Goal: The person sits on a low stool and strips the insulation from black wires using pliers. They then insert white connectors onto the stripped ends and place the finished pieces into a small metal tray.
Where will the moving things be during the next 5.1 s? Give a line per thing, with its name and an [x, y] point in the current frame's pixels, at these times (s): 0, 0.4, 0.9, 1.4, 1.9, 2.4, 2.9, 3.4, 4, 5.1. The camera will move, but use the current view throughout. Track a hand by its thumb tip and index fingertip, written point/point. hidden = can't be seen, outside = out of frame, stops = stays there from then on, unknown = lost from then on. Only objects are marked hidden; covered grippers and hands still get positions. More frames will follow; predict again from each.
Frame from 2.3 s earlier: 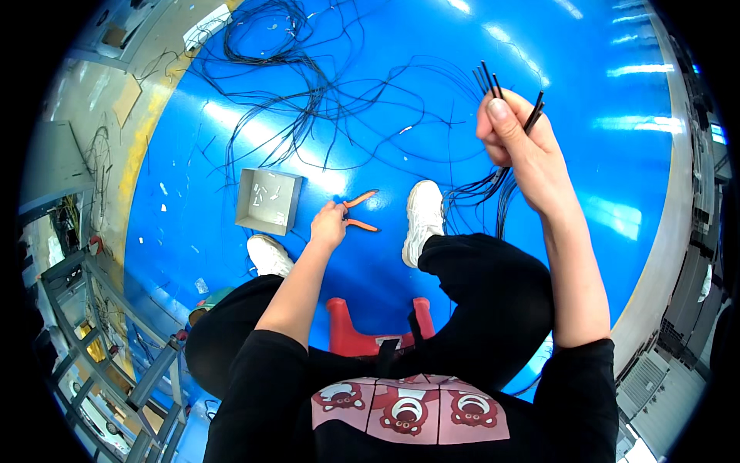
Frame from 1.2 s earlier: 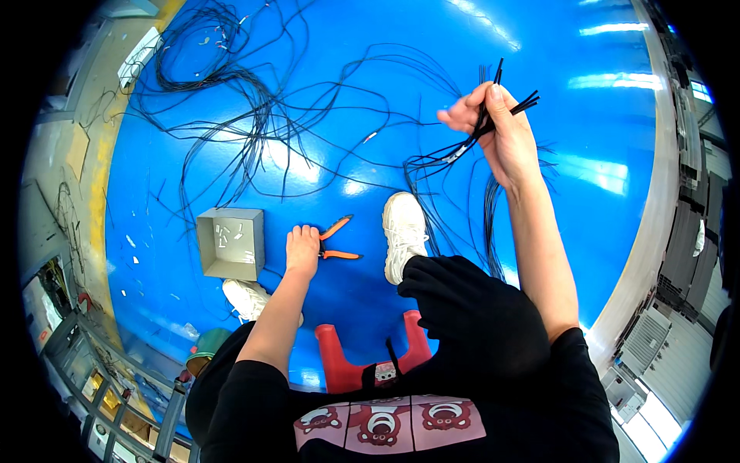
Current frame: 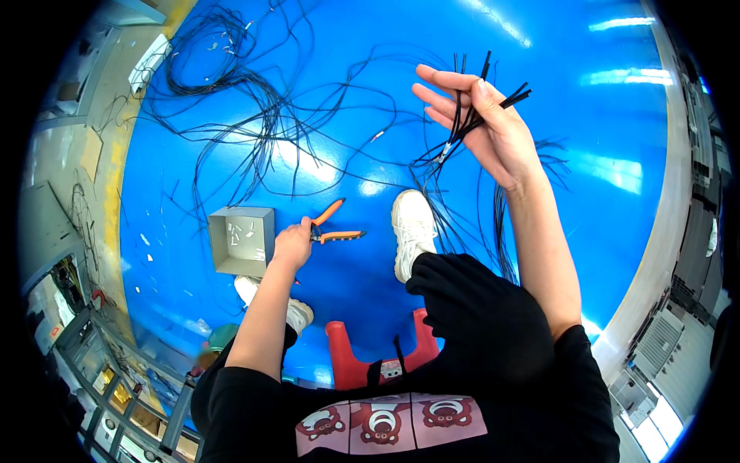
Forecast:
bundle of plain black wires: [468, 125] [452, 140] [548, 128] [494, 133] [550, 138] [479, 146] [479, 146] [451, 204] [552, 122] [518, 158]
pair of black wires with white sleeves: [445, 152] [437, 167] [366, 158] [378, 155] [307, 152] [305, 186] [328, 216] [336, 263] [329, 268] [316, 273]
left hand: [310, 243]/[306, 228] [437, 133]/[430, 122] [326, 148]/[329, 149] [333, 136]/[336, 138] [255, 153]/[261, 152] [264, 190]/[268, 190] [292, 232]/[294, 235] [314, 271]/[314, 272] [305, 278]/[309, 278] [346, 203]/[353, 181]
right hand: [485, 75]/[438, 76] [435, 104]/[397, 117] [592, 93]/[574, 93] [527, 79]/[508, 88] [582, 101]/[571, 103] [438, 168]/[441, 143] [425, 180]/[421, 178] [448, 204]/[453, 198] [549, 96]/[552, 108] [454, 158]/[464, 133]

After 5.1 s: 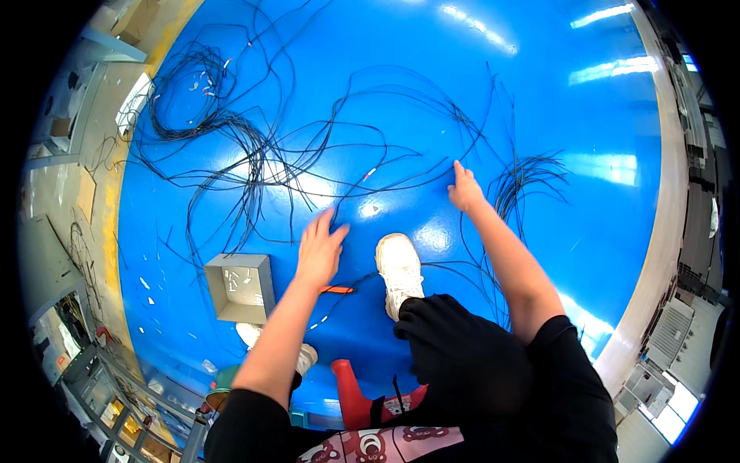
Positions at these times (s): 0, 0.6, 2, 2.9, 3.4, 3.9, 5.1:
orange-handled wire stripping pliers: [332, 288] [332, 288] [288, 236] [251, 249] [251, 245] [257, 239] [328, 249]
single black wire: [379, 163] [318, 110] [244, 240] [205, 260] [208, 256] [210, 252] [278, 275]
small white connector sleeve: [370, 174] [315, 112] [229, 247] [211, 258] [213, 252] [216, 248] [291, 271]
left hand: [340, 247]/[345, 225] [225, 199]/[217, 171] [230, 247]/[232, 246] [207, 255]/[213, 259] [214, 252]/[220, 257] [217, 249]/[221, 254] [278, 277]/[281, 273]
right hand: [448, 187]/[456, 159] [314, 139]/[310, 114] [284, 257]/[271, 235] [244, 267]/[247, 254] [242, 261]/[244, 249] [245, 255]/[245, 243] [302, 272]/[303, 257]

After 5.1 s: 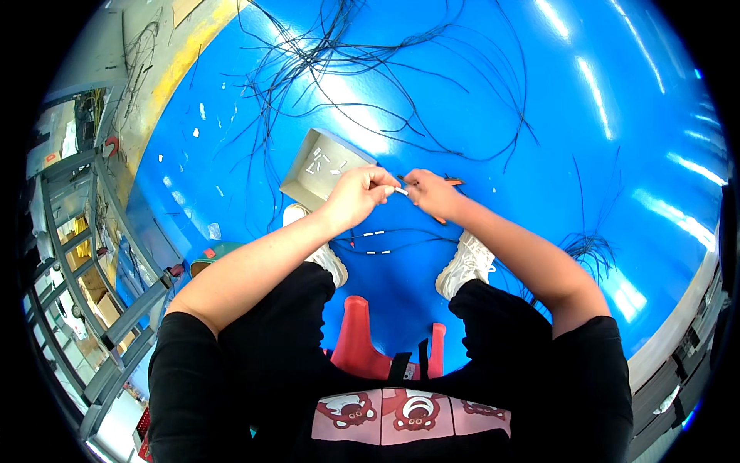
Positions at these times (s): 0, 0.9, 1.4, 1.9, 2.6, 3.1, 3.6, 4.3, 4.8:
single black wire: [393, 188] [381, 173] [475, 199] [532, 243] hidden hidden hidden hidden hidden
small white connector sleeve: [400, 191] hidden hidden [478, 199] [444, 194] [465, 198] [545, 237] [601, 332] [590, 348]
single black wire: hidden hidden hidden hidden hidden [560, 243] [578, 278] [620, 284] [669, 352]
left hand: [392, 189]/[396, 187] [373, 175]/[366, 174] [403, 162]/[399, 160] [480, 204]/[479, 201] [448, 196]/[443, 199] [468, 203]/[462, 205] [547, 235]/[545, 235] [601, 335]/[598, 329] [585, 356]/[587, 340]
right hand: [404, 198]/[410, 186] [452, 203]/[449, 213] [488, 208]/[484, 205] [487, 194]/[486, 204] [560, 259]/[572, 256] [554, 246]/[557, 248] [574, 280]/[576, 278] [635, 305]/[632, 278] [655, 367]/[669, 347]

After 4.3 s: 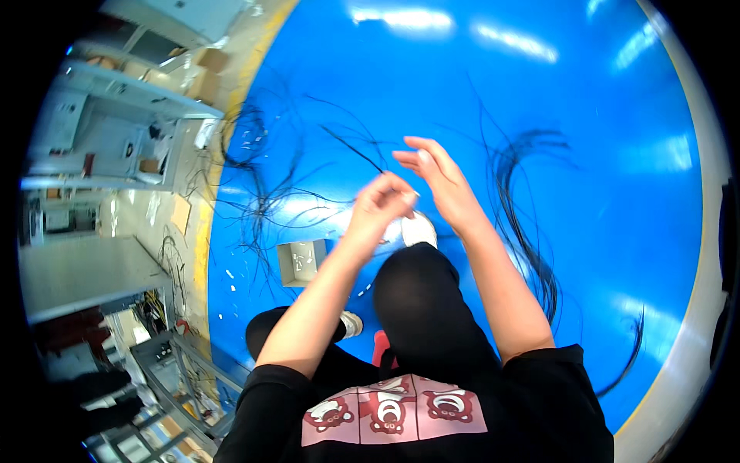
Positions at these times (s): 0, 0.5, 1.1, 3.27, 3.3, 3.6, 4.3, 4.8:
small white connector sleeve: [414, 194] [297, 216] [255, 233] [250, 228] [252, 228] stops
single black wire: [376, 166] [288, 176] [259, 234] [265, 223] stops
left hand: [412, 196]/[410, 196] [292, 220]/[299, 215] [246, 237]/[263, 239] [243, 228]/[251, 223] [244, 228]/[252, 223] [242, 230]/[252, 222] [244, 227]/[255, 223] [249, 230]/[257, 223]
right hand: [419, 153]/[407, 146] [299, 184]/[286, 176] [270, 238]/[254, 231] [272, 231]/[265, 223] stops

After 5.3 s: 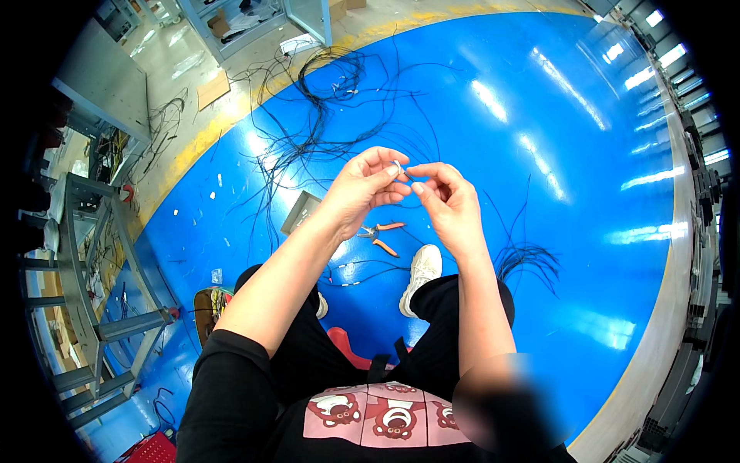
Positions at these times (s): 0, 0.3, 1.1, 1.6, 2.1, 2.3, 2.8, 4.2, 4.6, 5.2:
small white connector sleeve: [398, 166] [405, 168] [429, 195] [451, 181] [449, 195] [449, 190] [446, 193] hidden hidden [443, 192]
single black wire: [409, 178] [415, 177] [434, 199] [443, 171] [443, 188] [444, 182] [443, 185] hidden hidden [441, 184]
left hand: [399, 167]/[404, 163] [401, 165]/[404, 164] [419, 185]/[429, 188] [445, 179]/[453, 185] [420, 187]/[426, 181] [357, 208]/[349, 203] [332, 229]/[315, 224] [328, 234]/[323, 227] stops
right hand: [416, 190]/[413, 177] [421, 188]/[420, 175] [432, 197]/[435, 194] [455, 185]/[461, 179] [448, 194]/[456, 199] stops

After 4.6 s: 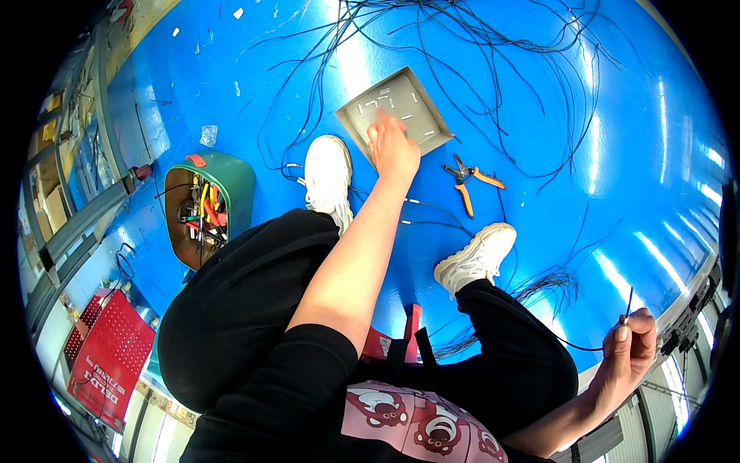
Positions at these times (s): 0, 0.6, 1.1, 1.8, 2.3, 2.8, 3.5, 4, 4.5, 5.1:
small white connector sleeve: hidden [623, 320] [624, 320] [625, 321] [624, 320] [624, 319] [626, 324] [626, 338] [628, 345] [629, 349]
single black wire: hidden [629, 306] [630, 306] [630, 307] [630, 307] [628, 307] [630, 312] [631, 329] [635, 336] [636, 341]
left hand: [404, 143]/[401, 131] [401, 142]/[399, 131] [401, 133]/[401, 118] [399, 135]/[400, 124] [400, 136]/[401, 126] [412, 136]/[415, 129] [395, 122]/[403, 121] [398, 122]/[394, 118] [400, 121]/[402, 116] [398, 133]/[401, 129]

